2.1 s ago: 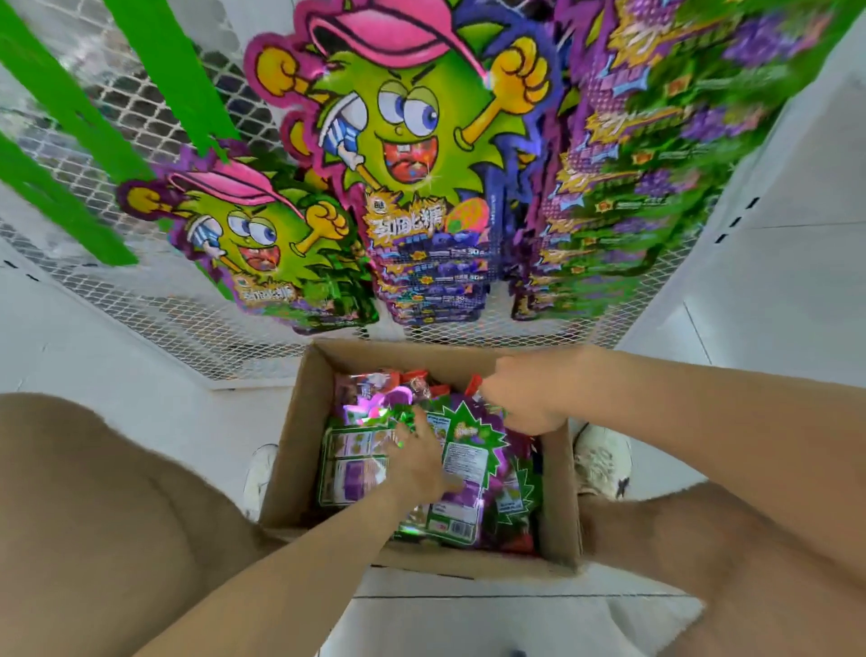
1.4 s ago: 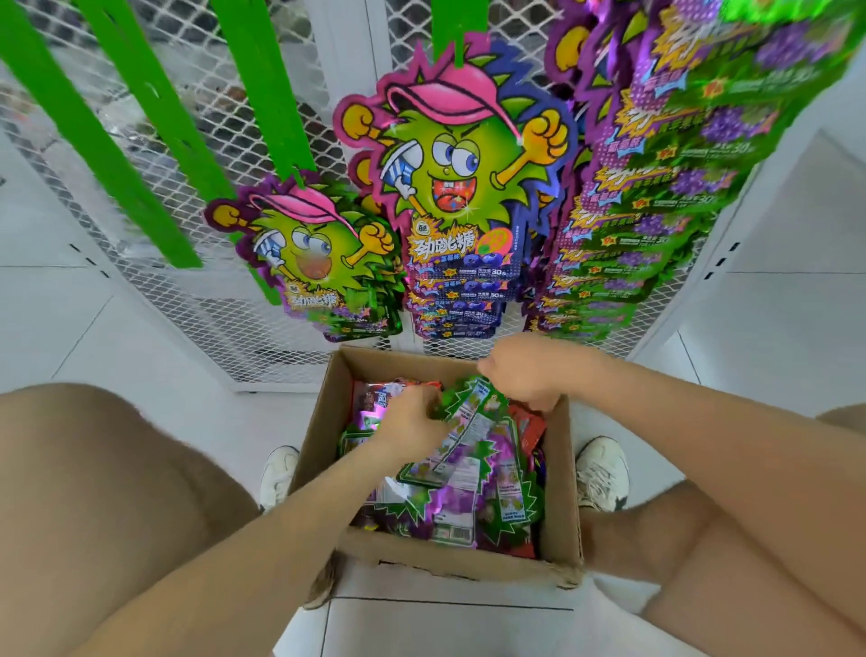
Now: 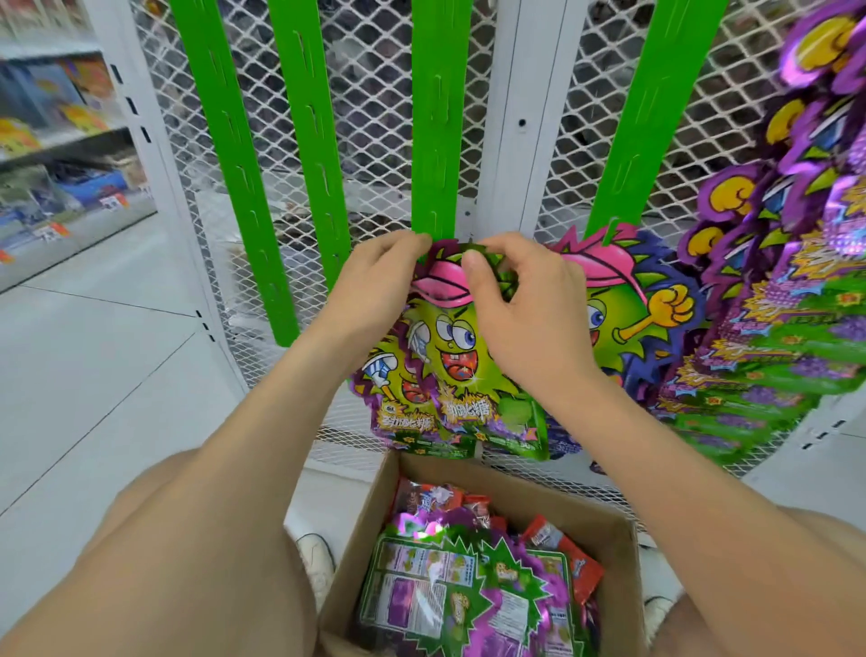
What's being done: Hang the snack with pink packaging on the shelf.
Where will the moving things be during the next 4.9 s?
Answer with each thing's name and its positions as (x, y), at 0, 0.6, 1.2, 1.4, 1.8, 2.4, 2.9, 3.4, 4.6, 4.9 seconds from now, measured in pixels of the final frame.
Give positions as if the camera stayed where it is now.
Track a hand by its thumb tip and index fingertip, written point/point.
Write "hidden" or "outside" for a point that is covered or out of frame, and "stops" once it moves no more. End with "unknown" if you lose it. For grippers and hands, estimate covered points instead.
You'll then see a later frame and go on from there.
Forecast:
green and pink cartoon candy bag: (464, 355) (442, 358) (452, 363) (468, 383) (439, 348) (434, 362) (429, 341) stops
green and pink cartoon candy bag: (422, 591) (422, 591) (422, 591) (422, 591) (422, 591) (422, 591) (422, 591) (429, 582) (479, 513) (470, 413)
left hand: (428, 238)/(435, 271) (426, 241)/(443, 273) (406, 241)/(390, 285) (408, 244)/(408, 285) (422, 240)/(412, 282) (424, 270)/(422, 300) (429, 375)/(437, 351) (476, 628)/(446, 551) (452, 439)/(484, 445) (407, 284)/(408, 248)
right hand: (472, 252)/(471, 255) (460, 237)/(461, 268) (461, 292)/(462, 296) (457, 286)/(461, 295) (459, 245)/(464, 264) (451, 260)/(462, 287) (475, 386)/(475, 392) (541, 529)/(563, 529) (518, 442)/(517, 451) (511, 356)/(510, 369)

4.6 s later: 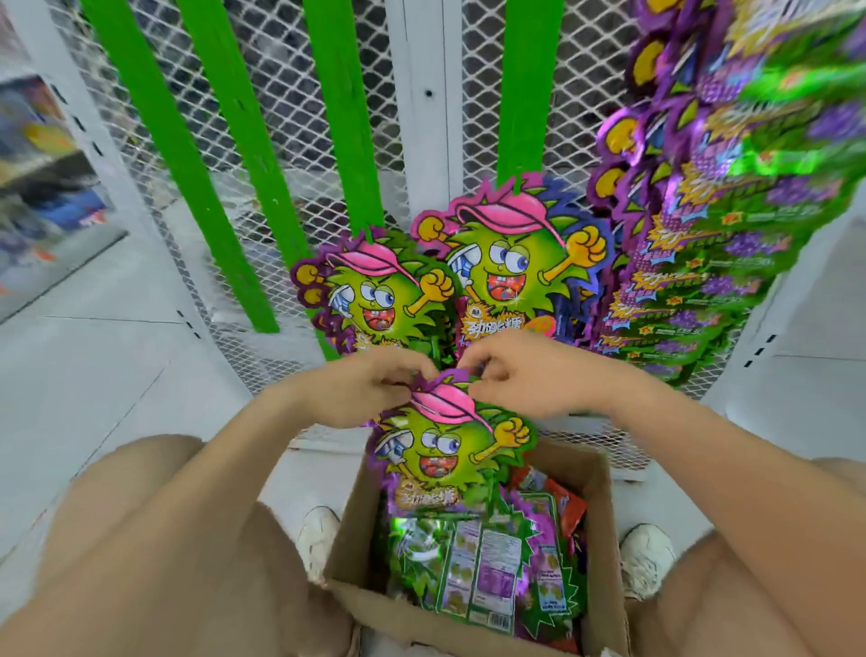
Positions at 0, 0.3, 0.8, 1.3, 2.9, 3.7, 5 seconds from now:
green and pink cartoon candy bag: (441, 451) (421, 363) (386, 263) (377, 280) (369, 274) stops
green and pink cartoon candy bag: (474, 566) (474, 566) (474, 566) (474, 566) (498, 555) (468, 454) (355, 223)
left hand: (411, 390)/(438, 391) (347, 255)/(345, 222) (325, 151)/(342, 203) (335, 168)/(362, 202) (491, 521)/(477, 481) (401, 304)/(413, 308) (325, 93)/(359, 161)
right hand: (467, 385)/(468, 392) (450, 308)/(451, 321) (388, 178)/(379, 150) (374, 168)/(391, 171) (540, 456)/(556, 457) (467, 392)/(488, 399) (374, 118)/(392, 102)

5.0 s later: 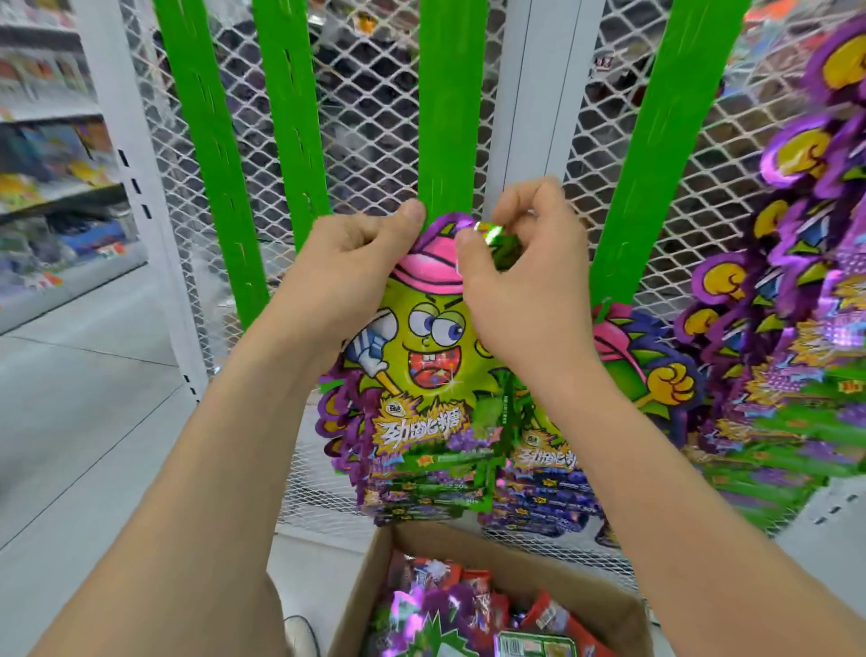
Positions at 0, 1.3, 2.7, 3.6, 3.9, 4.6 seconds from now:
green and pink cartoon candy bag: (436, 347) (406, 377) stops
green and pink cartoon candy bag: (433, 637) outside (481, 544) (453, 280) (451, 305) (464, 279)
left hand: (420, 204)/(444, 276) outside/(455, 604) (418, 376)/(421, 410) (437, 143)/(453, 184) (440, 179)/(451, 200) (434, 139)/(448, 186)
right hand: (466, 233)/(495, 223) (557, 614)/(565, 612) (527, 462)/(543, 482) (464, 126)/(485, 194) (473, 169)/(495, 235) (477, 120)/(489, 176)

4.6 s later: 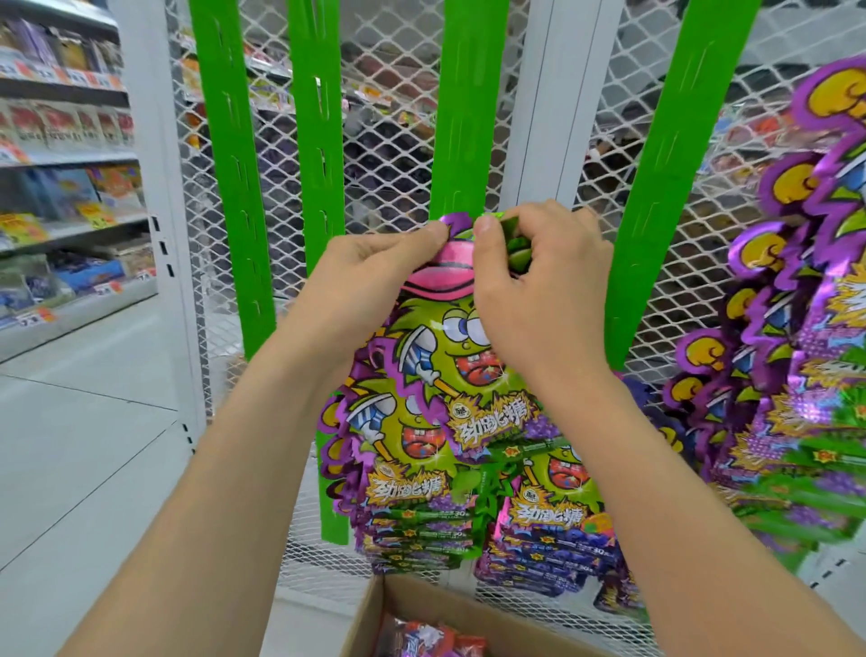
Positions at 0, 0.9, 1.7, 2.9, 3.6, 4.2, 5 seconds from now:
green and pink cartoon candy bag: (471, 350) (458, 353) (433, 389) (430, 457) stops
green and pink cartoon candy bag: hidden hidden hidden outside outside (464, 613) (460, 283)
left hand: (447, 228)/(458, 268) (448, 219)/(467, 262) (434, 281)/(431, 259) outside (456, 642)/(441, 626) (420, 447)/(430, 472) (472, 140)/(460, 186)
right hand: (486, 215)/(494, 260) (498, 220)/(503, 267) (475, 294)/(493, 291) outside outside (508, 548)/(496, 522) (482, 155)/(490, 137)

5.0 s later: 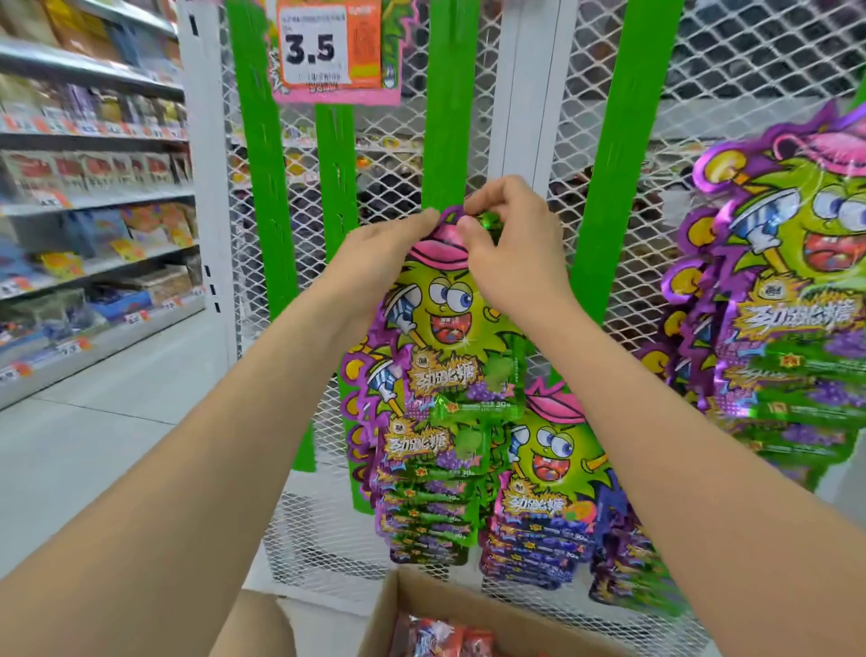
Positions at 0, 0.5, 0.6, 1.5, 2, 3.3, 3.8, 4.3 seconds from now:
green and pink cartoon candy bag: (451, 314) (449, 330) (443, 336) (453, 321) (448, 336) (418, 372) stops
green and pink cartoon candy bag: hidden hidden hidden hidden hidden outside outside (491, 619)
left hand: (453, 212)/(448, 240) (435, 238)/(440, 263) (432, 244)/(442, 266) (454, 215)/(440, 256) (443, 243)/(436, 262) outside (525, 652)/(517, 643) (437, 575)/(434, 584)
right hand: (463, 219)/(468, 206) (458, 223)/(469, 203) (453, 236)/(468, 212) (465, 209)/(475, 174) (465, 228)/(478, 196) (572, 639)/(593, 638) (571, 647)/(580, 639) (543, 613)/(556, 613)

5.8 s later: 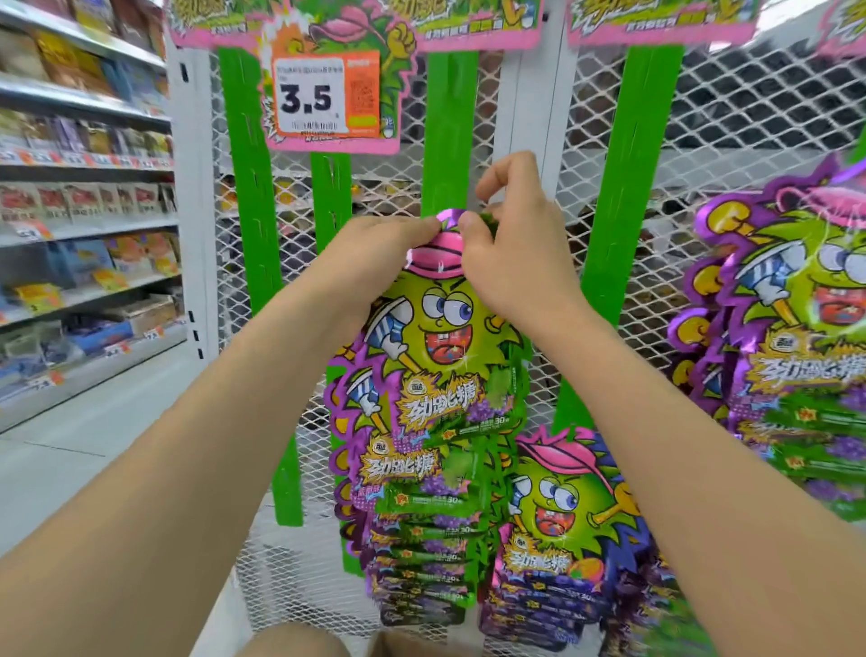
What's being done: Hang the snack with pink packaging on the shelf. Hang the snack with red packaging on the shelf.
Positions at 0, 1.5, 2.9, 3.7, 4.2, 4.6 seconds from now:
green and pink cartoon candy bag: (447, 329) (431, 401) stops
left hand: (454, 225)/(446, 243) outside outside outside/(305, 624) (346, 560)/(313, 576) (333, 592)/(294, 647)
right hand: (469, 218)/(482, 192) outside outside outside outside (322, 656)/outside

